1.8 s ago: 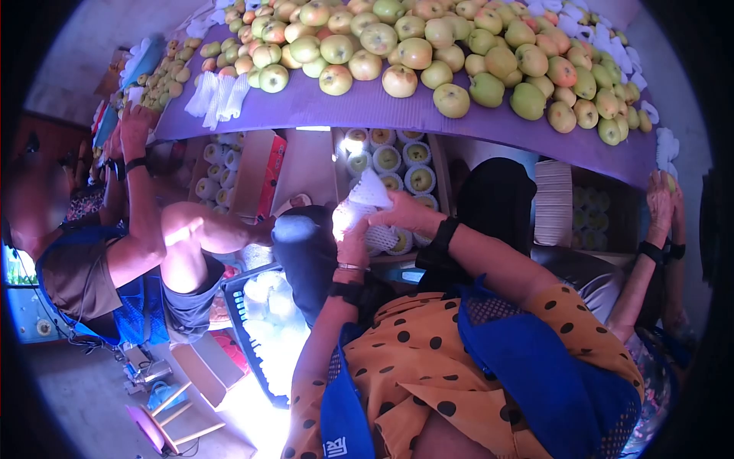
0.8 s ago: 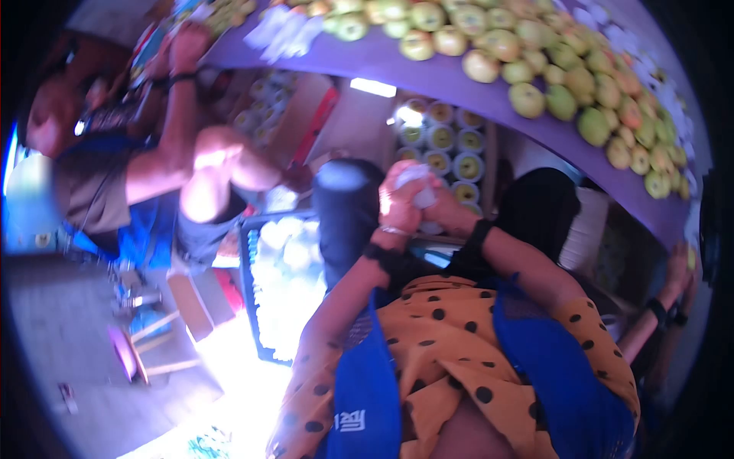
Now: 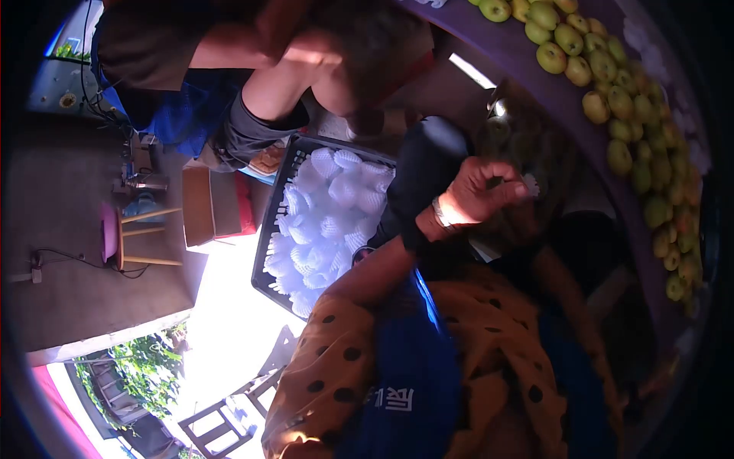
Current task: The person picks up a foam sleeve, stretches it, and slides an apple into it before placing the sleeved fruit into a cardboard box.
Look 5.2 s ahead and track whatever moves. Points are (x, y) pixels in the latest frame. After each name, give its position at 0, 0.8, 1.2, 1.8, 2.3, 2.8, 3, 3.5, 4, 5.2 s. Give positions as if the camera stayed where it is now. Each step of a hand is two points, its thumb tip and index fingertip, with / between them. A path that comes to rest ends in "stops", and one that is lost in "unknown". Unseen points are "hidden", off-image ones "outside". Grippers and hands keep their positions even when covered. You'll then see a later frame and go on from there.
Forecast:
bunch of white foam sleeves: (528, 186) (522, 178) (521, 176) (540, 175) (549, 172) (543, 168) (538, 168) (558, 169) (553, 172) (523, 171)
white foam net sleeve: hidden hidden (327, 219) (427, 154) (513, 174) (515, 180) (509, 179) (519, 169) (520, 171) (504, 199)
left hand: (515, 189)/(510, 194) (355, 243)/(357, 230) (327, 222)/(326, 210) (405, 148)/(407, 123) (504, 173)/(507, 158) (507, 181)/(510, 167) (495, 176)/(495, 172) (501, 165)/(493, 163) (517, 188)/(518, 167) (504, 171)/(500, 164)
right hand: (491, 194)/(498, 182) (500, 189)/(511, 172) (501, 189)/(512, 172) (513, 192)/(510, 182) (530, 188)/(526, 173) (525, 191)/(524, 180) (521, 194)/(520, 185) (537, 178)/(532, 176) (533, 181)/(529, 174) (513, 199)/(513, 182)

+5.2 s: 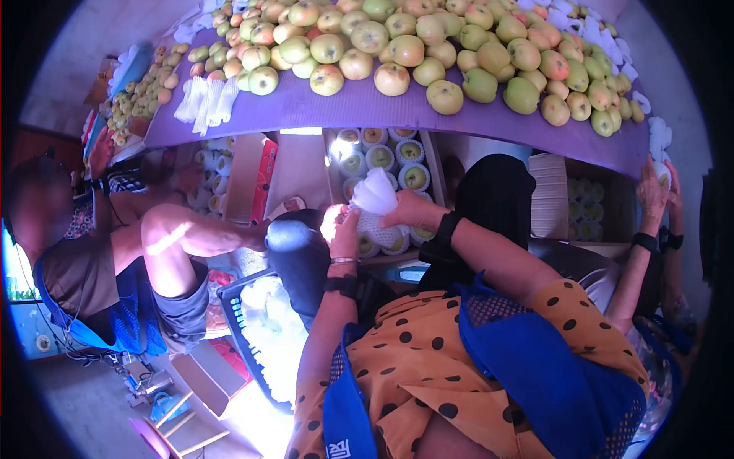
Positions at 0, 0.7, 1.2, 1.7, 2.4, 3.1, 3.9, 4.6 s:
bunch of white foam sleeves: (376, 193) (381, 181) (362, 209) (371, 213) (369, 210) (380, 185) (385, 176) (388, 168)
white foam net sleeve: (377, 229) (362, 217) (379, 242) hidden hidden hidden hidden hidden
white foam net sleeve: hidden hidden hidden hidden (272, 304) (254, 295) (363, 205) (370, 196)
left hand: (357, 210)/(350, 208) (364, 213)/(363, 200) (354, 210)/(356, 197) (337, 213)/(341, 217) (280, 311)/(267, 303) (245, 301)/(236, 283) (356, 208)/(355, 192) (360, 213)/(354, 222)
right hand: (384, 223)/(377, 207) (381, 214)/(371, 200) (369, 244)/(355, 226) (368, 239)/(357, 223) (365, 228)/(355, 212) (374, 219)/(368, 208) (375, 209)/(368, 192) (390, 190)/(393, 171)

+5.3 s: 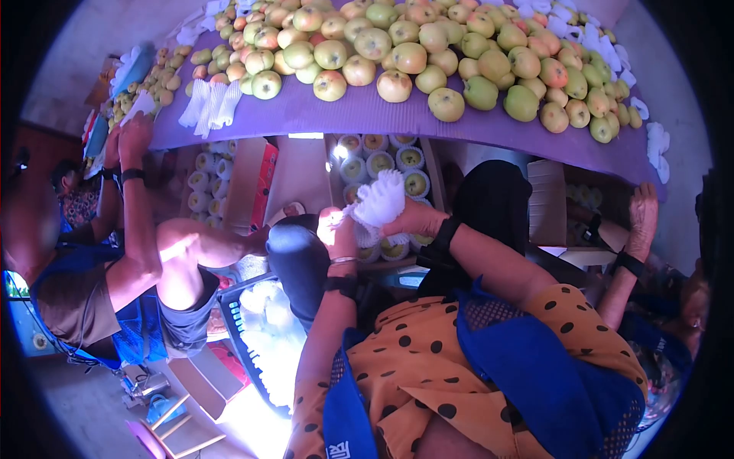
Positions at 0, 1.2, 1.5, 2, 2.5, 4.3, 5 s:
bunch of white foam sleeves: (382, 199) (408, 170) (398, 178) (388, 186) (384, 188) (373, 232) (366, 212)
white foam net sleeve: (362, 226) (349, 209) (370, 217) (369, 220) (359, 221) hidden hidden
left hand: (351, 215)/(346, 214) (356, 222)/(352, 219) (357, 222)/(362, 213) (378, 219)/(368, 197) (355, 211)/(360, 200) (349, 210)/(350, 216) (263, 316)/(264, 302)
right hand: (381, 230)/(365, 200) (393, 196)/(379, 188) (394, 207)/(384, 193) (386, 213)/(376, 203) (381, 217)/(369, 204) (360, 253)/(354, 237) (365, 229)/(359, 212)

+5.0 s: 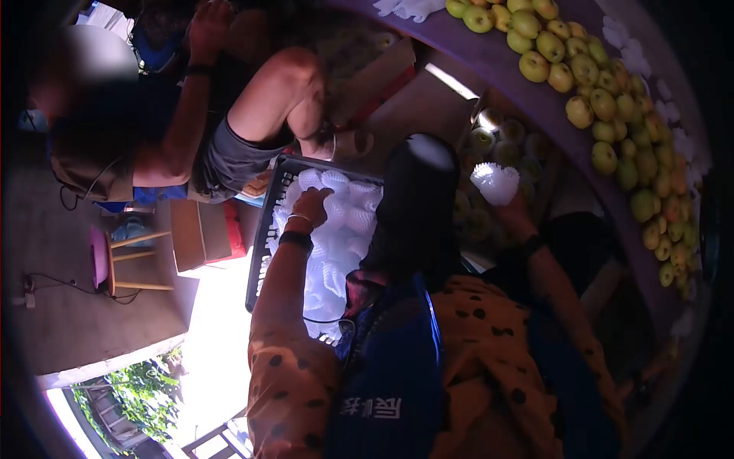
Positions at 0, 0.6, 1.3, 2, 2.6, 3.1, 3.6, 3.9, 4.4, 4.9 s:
bunch of white foam sleeves: (495, 184) (500, 180) (553, 182) (537, 183) (533, 183) (551, 175) (548, 182) (541, 179) (530, 183) (526, 187)
white foam net sleeve: hidden (320, 203) (495, 174) (495, 180) (490, 186) (519, 169) (505, 183) (501, 187) (498, 193) (492, 195)
left hand: (319, 205)/(330, 193) (318, 205)/(312, 199) (487, 163)/(491, 155) (482, 173)/(483, 167) (484, 184)/(481, 178) (515, 206)/(506, 213) (488, 175)/(505, 186) (488, 179)/(488, 168) (486, 184)/(484, 174) (491, 176)/(497, 168)
right hand: (485, 197)/(488, 179) (490, 196)/(494, 176) (536, 194)/(527, 180) (521, 198)/(518, 182) (517, 203)/(517, 174) (532, 180)/(540, 170) (531, 194)/(525, 178) (525, 197)/(524, 180) (525, 209)/(526, 178) (518, 212)/(513, 183)

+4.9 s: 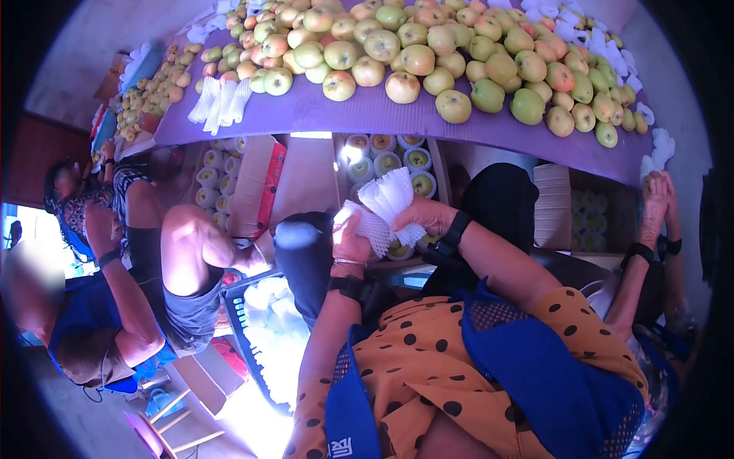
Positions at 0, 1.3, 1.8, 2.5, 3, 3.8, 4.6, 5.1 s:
bunch of white foam sleeves: (391, 199) (372, 220) (375, 189) (274, 173) (216, 90) (215, 92) (222, 99) (222, 99)
left hand: (356, 213)/(362, 199) (355, 214)/(360, 209) (351, 206)/(354, 195) (286, 168)/(271, 159) (236, 98)/(212, 97) (237, 105)/(231, 85) (245, 101)/(215, 77) (218, 235)/(218, 231)
right hand: (396, 225)/(379, 203) (365, 246)/(360, 226) (361, 220)/(360, 200) (362, 219)/(359, 182) (372, 207)/(367, 199) (367, 211)/(363, 207) stops

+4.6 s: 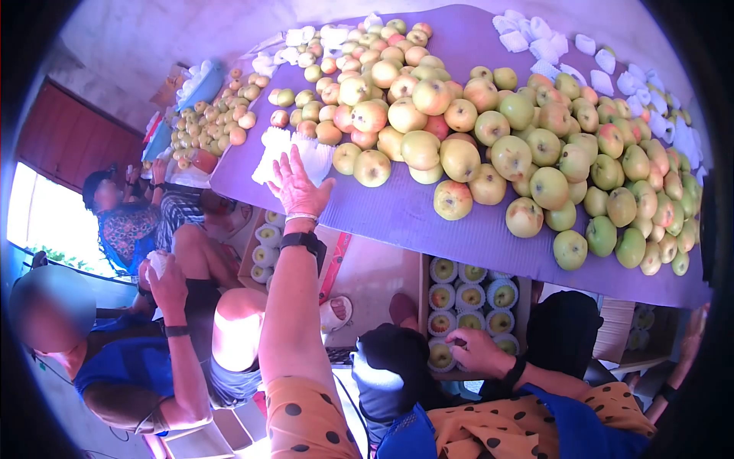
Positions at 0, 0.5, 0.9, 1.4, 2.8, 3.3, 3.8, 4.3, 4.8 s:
white foam net sleeve: hidden hidden hidden hidden (480, 350) (480, 334) (480, 339) (507, 330) (498, 375)
left hand: (328, 184)/(291, 147) (291, 352)/(291, 345) (337, 403)/(338, 406) (335, 403)/(329, 398) (478, 362)/(483, 338) (462, 338)/(455, 336) (477, 326)/(469, 326) (494, 344)/(488, 343) (494, 370)/(498, 360)
right hand: (456, 349)/(451, 342) (462, 347)/(455, 341) (458, 341)/(453, 336) (462, 334)/(459, 328) (486, 347)/(489, 335) (506, 332)/(509, 322) (490, 353)/(488, 335) (524, 317)/(526, 309) (515, 361)/(505, 348)

